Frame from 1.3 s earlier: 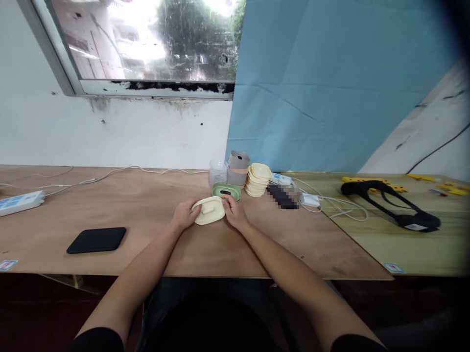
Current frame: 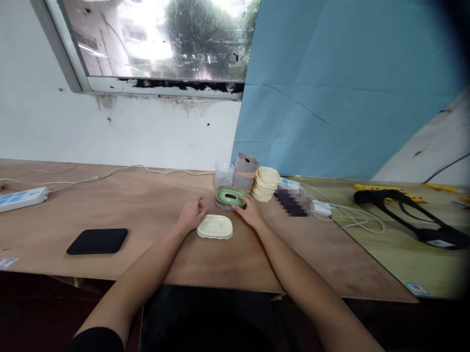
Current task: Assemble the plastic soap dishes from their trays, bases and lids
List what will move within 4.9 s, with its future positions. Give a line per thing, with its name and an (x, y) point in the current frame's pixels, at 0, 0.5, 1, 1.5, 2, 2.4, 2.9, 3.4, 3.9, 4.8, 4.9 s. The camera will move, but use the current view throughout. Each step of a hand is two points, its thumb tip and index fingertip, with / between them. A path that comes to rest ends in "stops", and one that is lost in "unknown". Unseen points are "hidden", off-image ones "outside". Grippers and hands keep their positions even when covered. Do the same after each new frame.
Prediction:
green slotted soap dish base: (231, 197) (228, 190) (215, 203) (217, 219) (215, 221) stops
clear plastic lid: hidden hidden hidden hidden hidden hidden hidden (223, 168) (222, 170) (215, 213) (215, 216)
left hand: (207, 209)/(203, 198) (206, 207)/(201, 190) (205, 204)/(203, 194) (208, 210)/(206, 212) (205, 212)/(205, 214) (205, 214)/(206, 213) (205, 211)/(205, 207) stops
right hand: (234, 205)/(237, 198) (233, 202)/(236, 202) (229, 212)/(232, 204) (228, 209)/(239, 217) (226, 212)/(235, 223) (225, 219)/(237, 228) (226, 208)/(236, 218) (224, 172)/(222, 167) (223, 167)/(222, 166) (227, 205)/(222, 205) (226, 207)/(222, 210)

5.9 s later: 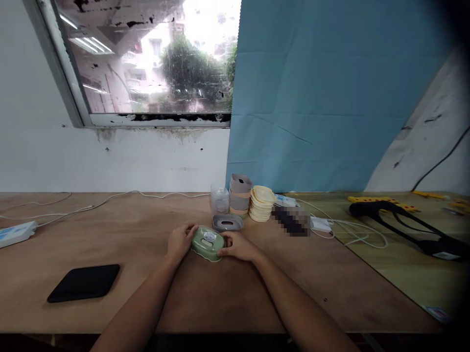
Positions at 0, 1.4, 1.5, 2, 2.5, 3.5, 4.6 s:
green slotted soap dish base: (208, 244) (180, 210) (178, 207) (176, 200) (173, 203) stops
clear plastic lid: (209, 240) (180, 207) (178, 204) (176, 197) stops
cream soap dish tray: (263, 195) (263, 195) (263, 195) (263, 195) (263, 195) (263, 190) (213, 243)
left hand: (196, 226)/(196, 226) (184, 219)/(185, 212) (181, 215)/(182, 208) (184, 215)/(179, 201) (202, 240)/(200, 231) (202, 241)/(199, 232) (201, 235)/(204, 234)
right hand: (217, 255)/(217, 240) (233, 228)/(229, 225) (236, 227)/(232, 225) (252, 221)/(249, 219) (266, 208)/(272, 199) (269, 206)/(268, 203) (232, 227)/(232, 223)

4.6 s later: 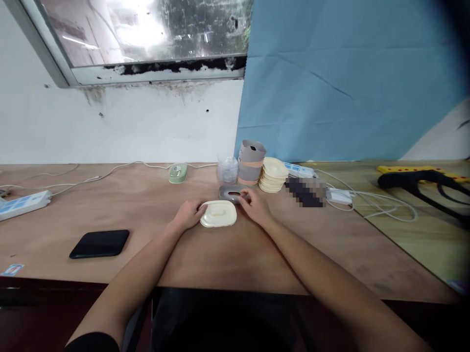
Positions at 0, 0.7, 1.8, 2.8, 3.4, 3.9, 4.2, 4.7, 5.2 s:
gray slotted soap dish base: (233, 193) (235, 194) (216, 199) (218, 210) stops
clear plastic lid: hidden hidden hidden hidden hidden hidden (222, 159) (222, 164) (225, 177)
left hand: (206, 205)/(209, 204) (217, 231)/(215, 199) (206, 205)/(202, 189) (206, 205)/(208, 203) (205, 202)/(205, 204) (204, 201)/(205, 203) (198, 196)/(202, 193) (190, 201)/(200, 186) (196, 199)/(192, 179)
right hand: (239, 197)/(239, 194) (240, 205)/(240, 194) (232, 206)/(233, 189) (232, 207)/(228, 202) (229, 204)/(233, 210) (228, 191)/(229, 191) (223, 163)/(223, 161) (226, 162)/(226, 162) (236, 200)/(236, 195)

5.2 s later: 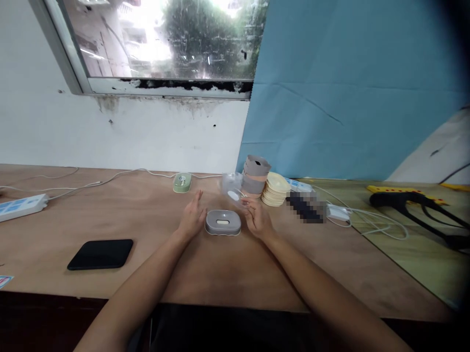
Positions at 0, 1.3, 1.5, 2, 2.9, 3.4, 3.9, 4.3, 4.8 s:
gray slotted soap dish base: (222, 222) (222, 222) (222, 222) (221, 221) (218, 217) (218, 215) (217, 208) (203, 194) (202, 185)
clear plastic lid: (234, 190) (225, 218) (225, 219) (223, 215) (219, 211) (219, 210) (217, 203) (203, 190) (202, 182)
left hand: (204, 210)/(201, 190) (208, 215)/(209, 211) (208, 215)/(209, 209) (205, 209)/(206, 207) (205, 210)/(207, 203) (217, 225)/(214, 207) (214, 216)/(214, 201) (202, 201)/(203, 190) (195, 194)/(193, 183)
right hand: (245, 213)/(245, 208) (235, 211)/(231, 214) (235, 212)/(230, 213) (234, 213)/(232, 206) (232, 217)/(233, 223) (229, 221)/(229, 222) (229, 222)/(228, 222) (230, 221)/(229, 222) (276, 195)/(277, 191)

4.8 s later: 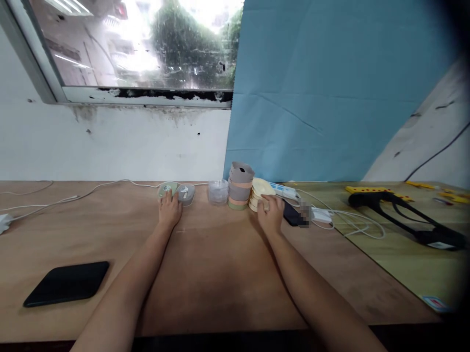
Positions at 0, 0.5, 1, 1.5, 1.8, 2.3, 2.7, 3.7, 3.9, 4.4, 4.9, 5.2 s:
cream soap dish tray: (264, 188) (262, 190) (268, 189) (224, 210) (210, 230) (212, 242) (211, 241) (209, 246) stops
gray slotted soap dish base: (242, 170) (242, 170) (242, 170) (242, 170) (242, 170) (242, 170) (239, 170) (207, 218) (208, 221) (209, 225) (211, 234) (210, 234)
left hand: (181, 205)/(179, 193) (194, 217)/(193, 210) (196, 224)/(195, 216) (188, 215)/(193, 209) (200, 227)/(202, 218) (208, 241)/(205, 236) (207, 238)/(209, 233) (194, 217)/(186, 205) (194, 220)/(194, 212) (193, 222)/(195, 216) (197, 227)/(199, 225) (197, 228)/(199, 226)
right hand: (261, 201)/(262, 197) (263, 200)/(270, 192) (277, 199)/(277, 197) (239, 215)/(236, 212) (221, 229)/(211, 223) (254, 189)/(251, 181) (247, 176)/(244, 175) (230, 217)/(224, 207) (230, 217)/(222, 208) (227, 218)/(220, 211) (225, 224)/(222, 225) (223, 222)/(220, 222)

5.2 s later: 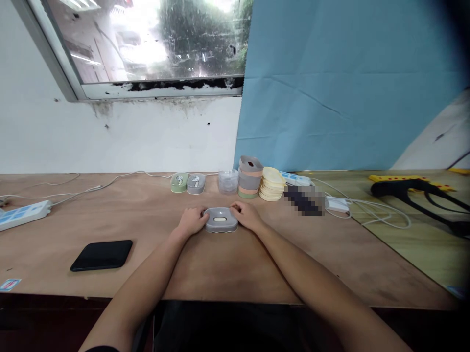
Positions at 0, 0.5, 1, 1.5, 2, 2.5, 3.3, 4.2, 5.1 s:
gray slotted soap dish base: (220, 219) (221, 220) (221, 220) (221, 220) (221, 220) (221, 220) (221, 218) (212, 219) (171, 198)
clear plastic lid: hidden (227, 176) (223, 174) (220, 203) (219, 203) (222, 214) (221, 212) (212, 214) (171, 194)
left hand: (208, 213)/(210, 212) (208, 213)/(210, 210) (211, 212)/(209, 208) (209, 211)/(203, 192) (206, 207)/(201, 217) (213, 216)/(201, 224) (207, 209)/(201, 218) (219, 224)/(215, 204) (184, 205)/(167, 193)
right hand: (233, 208)/(230, 208) (230, 179)/(231, 172) (229, 182)/(228, 178) (229, 210)/(230, 203) (231, 205)/(231, 197) (231, 206)/(229, 211) (231, 207)/(233, 217) (227, 216)/(226, 217) (227, 217)/(226, 216)

